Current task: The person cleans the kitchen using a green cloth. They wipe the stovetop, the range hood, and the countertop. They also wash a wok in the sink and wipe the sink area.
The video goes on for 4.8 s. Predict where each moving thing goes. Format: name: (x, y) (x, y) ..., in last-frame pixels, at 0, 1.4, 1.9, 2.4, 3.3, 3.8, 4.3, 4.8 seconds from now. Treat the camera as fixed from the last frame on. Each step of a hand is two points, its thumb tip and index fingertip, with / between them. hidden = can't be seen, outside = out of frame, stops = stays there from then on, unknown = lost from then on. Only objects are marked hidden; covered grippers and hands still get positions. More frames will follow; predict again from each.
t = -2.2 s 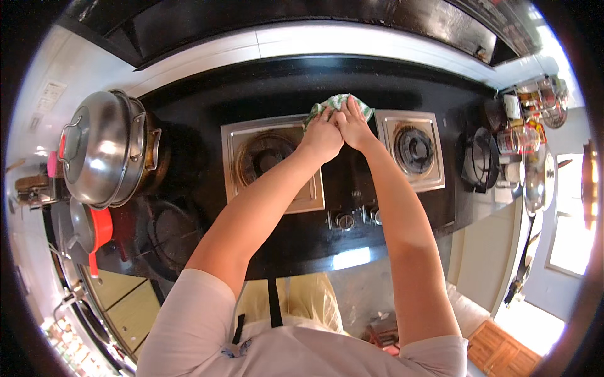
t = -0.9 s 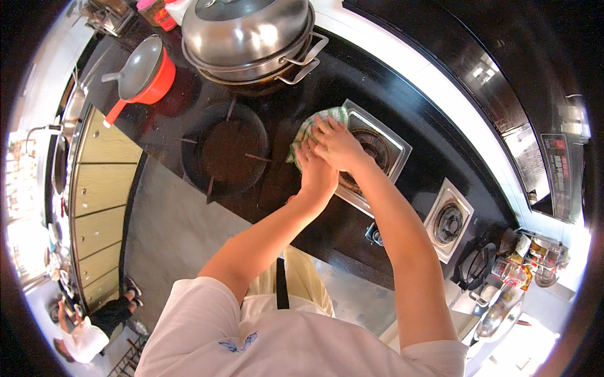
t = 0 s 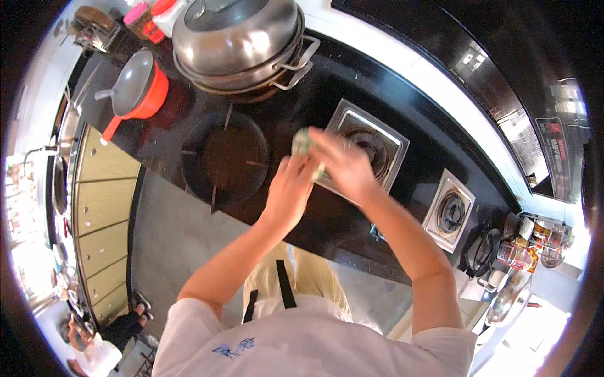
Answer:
green and white striped cloth: (308, 151) (330, 137) (331, 243) (382, 167) (351, 243) (427, 290) (411, 111) (389, 92)
left hand: (306, 182)/(315, 160) (322, 159)/(323, 154) (320, 242)/(325, 238) (373, 201)/(377, 191) (326, 254)/(332, 250) (420, 291)/(420, 288) (396, 110)/(404, 109) (378, 103)/(381, 90)
right hand: (328, 157)/(314, 147) (335, 141)/(334, 139) (343, 227)/(337, 229) (385, 181)/(382, 167) (346, 258)/(346, 250) (431, 290)/(432, 281) (423, 124)/(420, 112) (395, 112)/(390, 99)

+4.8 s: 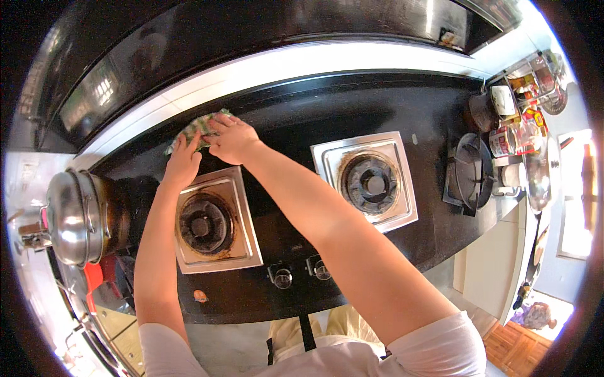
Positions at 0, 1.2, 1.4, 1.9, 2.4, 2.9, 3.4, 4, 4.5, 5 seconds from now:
green and white striped cloth: (198, 131) (344, 103) (292, 111) (190, 150) (194, 88) (399, 54) (376, 66) (181, 138) (286, 105) (382, 108)
left hand: (198, 151)/(197, 133) (339, 114)/(328, 119) (288, 123)/(281, 123) (179, 157)/(179, 144) (198, 97)/(181, 86) (391, 67)/(392, 53) (364, 82)/(363, 78) (172, 148)/(176, 139) (276, 120)/(276, 119) (397, 121)/(395, 120)
right hand: (213, 145)/(207, 134) (348, 112)/(353, 118) (301, 125)/(304, 127) (203, 143)/(193, 144) (224, 96)/(211, 89) (418, 73)/(412, 62) (389, 78)/(386, 75) (203, 141)/(196, 140) (311, 110)/(306, 109) (414, 120)/(406, 114)

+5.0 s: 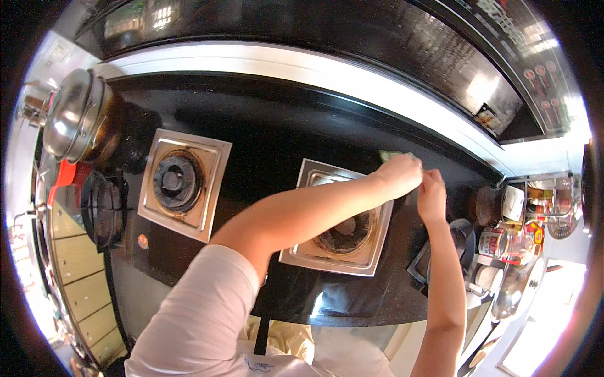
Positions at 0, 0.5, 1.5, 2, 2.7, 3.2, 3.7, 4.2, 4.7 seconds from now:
green and white striped cloth: (396, 158) (275, 137) (143, 31) (297, 4) (500, 105) (447, 67) (235, 7) (467, 79) (473, 82)
left hand: (403, 177)/(403, 176) (255, 146)/(262, 146) (149, 45)/(139, 26) (291, 26)/outside (488, 113)/(502, 90) (424, 78)/(452, 56) (236, 54)/(236, 17) (445, 88)/(460, 61) (460, 103)/(476, 69)
right hand: (420, 184)/(416, 176) (298, 157)/(287, 144) (177, 59)/(161, 33) (334, 55)/(321, 11) (480, 129)/(500, 110) (438, 94)/(467, 63) (250, 46)/(240, 17) (464, 105)/(479, 75) (476, 107)/(487, 78)

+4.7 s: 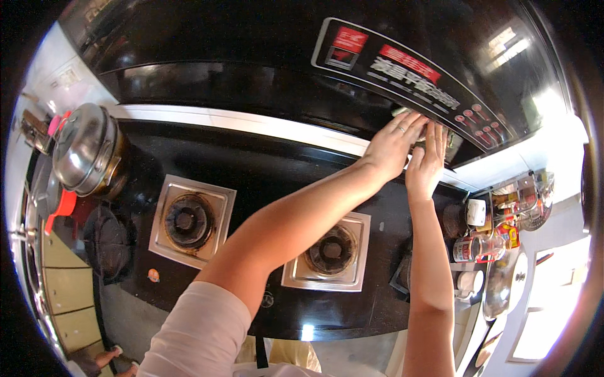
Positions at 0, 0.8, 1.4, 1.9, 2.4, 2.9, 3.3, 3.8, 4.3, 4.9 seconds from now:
green and white striped cloth: (421, 127) (140, 75) (199, 85) (339, 157) (394, 117) (423, 104) (343, 65) (177, 52) (138, 62) (298, 58)
left hand: (411, 146)/(422, 118) (153, 89)/(141, 67) (185, 111)/(179, 104) (313, 165)/(329, 149) (376, 123)/(368, 114) (402, 93)/(401, 89) (298, 60)/(297, 55) (153, 55)/(157, 51) (131, 61)/(135, 58) (264, 51)/(267, 47)
right hand: (424, 146)/(432, 122) (158, 88)/(150, 67) (216, 101)/(219, 95) (365, 150)/(352, 143) (435, 130)/(435, 128) (433, 104)/(423, 101) (382, 69)/(365, 68) (192, 42)/(200, 37) (146, 53)/(145, 60) (318, 57)/(315, 59)

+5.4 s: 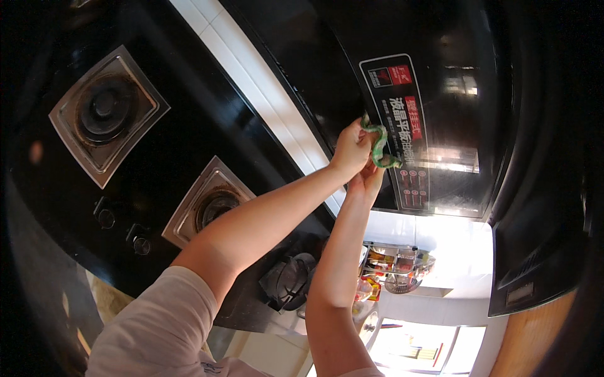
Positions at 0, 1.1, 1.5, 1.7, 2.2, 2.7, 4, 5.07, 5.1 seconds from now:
green and white striped cloth: (379, 146) (365, 207) (476, 205) (481, 157) outside (424, 135) (338, 37) (476, 40) (477, 34)
left hand: (376, 133)/(380, 127) (343, 232)/(348, 209) (336, 111)/(354, 75) (246, 101)/(263, 31) (116, 135)/(116, 80) (88, 228)/(85, 179) unknown
right hand: (384, 156)/(375, 146) (377, 218)/(362, 191) (475, 203)/(479, 203) (466, 153)/(489, 162) unknown

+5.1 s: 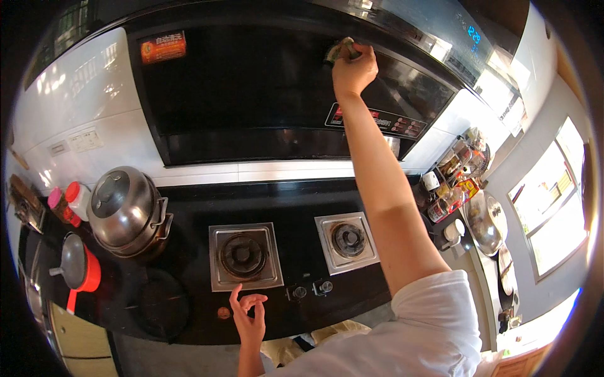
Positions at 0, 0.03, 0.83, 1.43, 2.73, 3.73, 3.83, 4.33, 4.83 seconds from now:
green and white striped cloth: (342, 52) (338, 50) (149, 86) (366, 235) (414, 256) (410, 257) (410, 257) (409, 258) (406, 253)
left hand: (259, 301)/(241, 285) (257, 302)/(239, 286) (233, 325)/(220, 310) (343, 258)/(351, 258) (395, 251)/(391, 250) (404, 253)/(393, 260) (403, 252)/(391, 258) (403, 255)/(397, 261) (396, 250)/(393, 254)
right hand: (345, 51)/(353, 51) (340, 49)/(349, 49) (162, 69)/(164, 66) (377, 233)/(377, 223) (429, 260)/(431, 258) (418, 256)/(419, 260) (418, 256)/(419, 260) (419, 257)/(419, 261) (416, 252)/(418, 255)

